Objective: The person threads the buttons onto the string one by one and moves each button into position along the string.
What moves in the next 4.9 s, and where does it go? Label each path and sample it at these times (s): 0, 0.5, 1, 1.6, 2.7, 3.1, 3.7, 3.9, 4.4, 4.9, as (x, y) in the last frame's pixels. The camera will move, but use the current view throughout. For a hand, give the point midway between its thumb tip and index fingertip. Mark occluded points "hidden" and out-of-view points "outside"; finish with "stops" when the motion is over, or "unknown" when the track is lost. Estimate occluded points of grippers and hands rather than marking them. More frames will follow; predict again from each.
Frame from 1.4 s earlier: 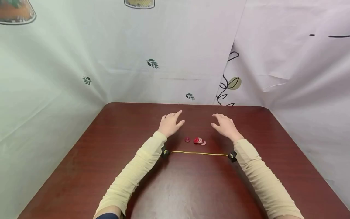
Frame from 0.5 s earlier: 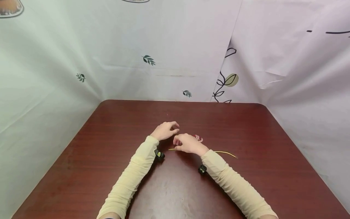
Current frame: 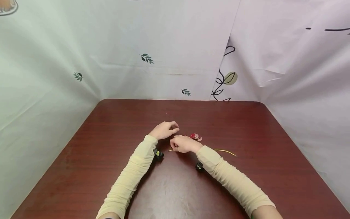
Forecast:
yellow string: (217, 150) (198, 148) (204, 149) (204, 149) (204, 148) (203, 147) stops
dark red button: hidden hidden (184, 135) (184, 136) (186, 128) stops
left hand: (176, 130) (176, 130) (180, 135) (182, 139) (184, 134) (185, 128) stops
right hand: (172, 151) (176, 144) (184, 133) (189, 130) (192, 129) stops

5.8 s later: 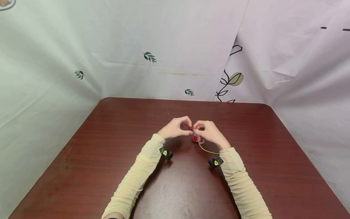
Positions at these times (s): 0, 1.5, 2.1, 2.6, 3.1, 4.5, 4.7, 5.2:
yellow string: (203, 149) (206, 144) (204, 141) (201, 138) (198, 140) (198, 143) stops
dark red button: (192, 129) (196, 129) (201, 134) (205, 138) (209, 142) (213, 148) stops
left hand: (190, 131) (184, 131) (175, 132) (167, 136) (159, 139) (170, 127) (178, 126) (187, 125)
right hand: (192, 131) (196, 128) (200, 134) (204, 139) (208, 142) (210, 137) (197, 128) (188, 127)

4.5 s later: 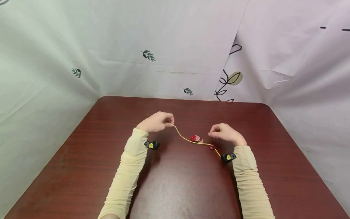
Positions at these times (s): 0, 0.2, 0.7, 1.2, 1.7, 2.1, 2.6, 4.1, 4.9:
yellow string: (197, 143) (198, 143) (198, 144) (201, 145) (201, 146) (202, 148) (203, 149) stops
bright red button: (193, 138) (193, 138) (193, 138) (193, 138) (193, 138) (193, 138) (189, 139) (189, 129) (191, 130)
left hand: (169, 126) (177, 125) (186, 125) (190, 125) (194, 141) (192, 141) (189, 141) (188, 132) (190, 132)
right hand: (209, 137) (196, 128) (187, 127) (193, 127) (193, 129) (193, 133) (195, 133) (194, 134) (192, 134)

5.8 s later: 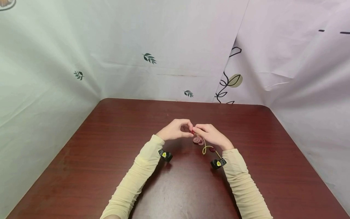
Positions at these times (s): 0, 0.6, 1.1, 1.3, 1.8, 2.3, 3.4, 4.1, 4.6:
yellow string: (204, 152) (203, 151) (204, 147) (205, 145) (208, 132) (207, 135) (199, 140) (199, 143) (199, 145)
bright red button: (193, 132) (193, 131) (195, 128) (197, 127) (203, 127) (204, 132) (211, 146) stops
left hand: (190, 135) (190, 133) (189, 132) (187, 132) (176, 129) (172, 127) (165, 126) (172, 127) (178, 128)
right hand: (192, 133) (192, 132) (195, 129) (197, 128) (203, 128) (205, 133) (213, 147) (210, 141) (192, 133)

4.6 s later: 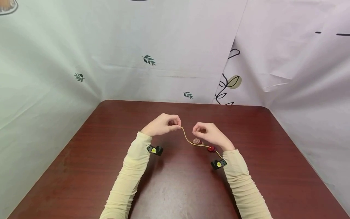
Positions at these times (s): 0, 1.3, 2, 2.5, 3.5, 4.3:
pink button: (196, 141) (196, 141) (195, 142) (193, 142) (190, 130) (188, 125)
left hand: (177, 129) (188, 131) (196, 149) (192, 146) (189, 134) (187, 127)

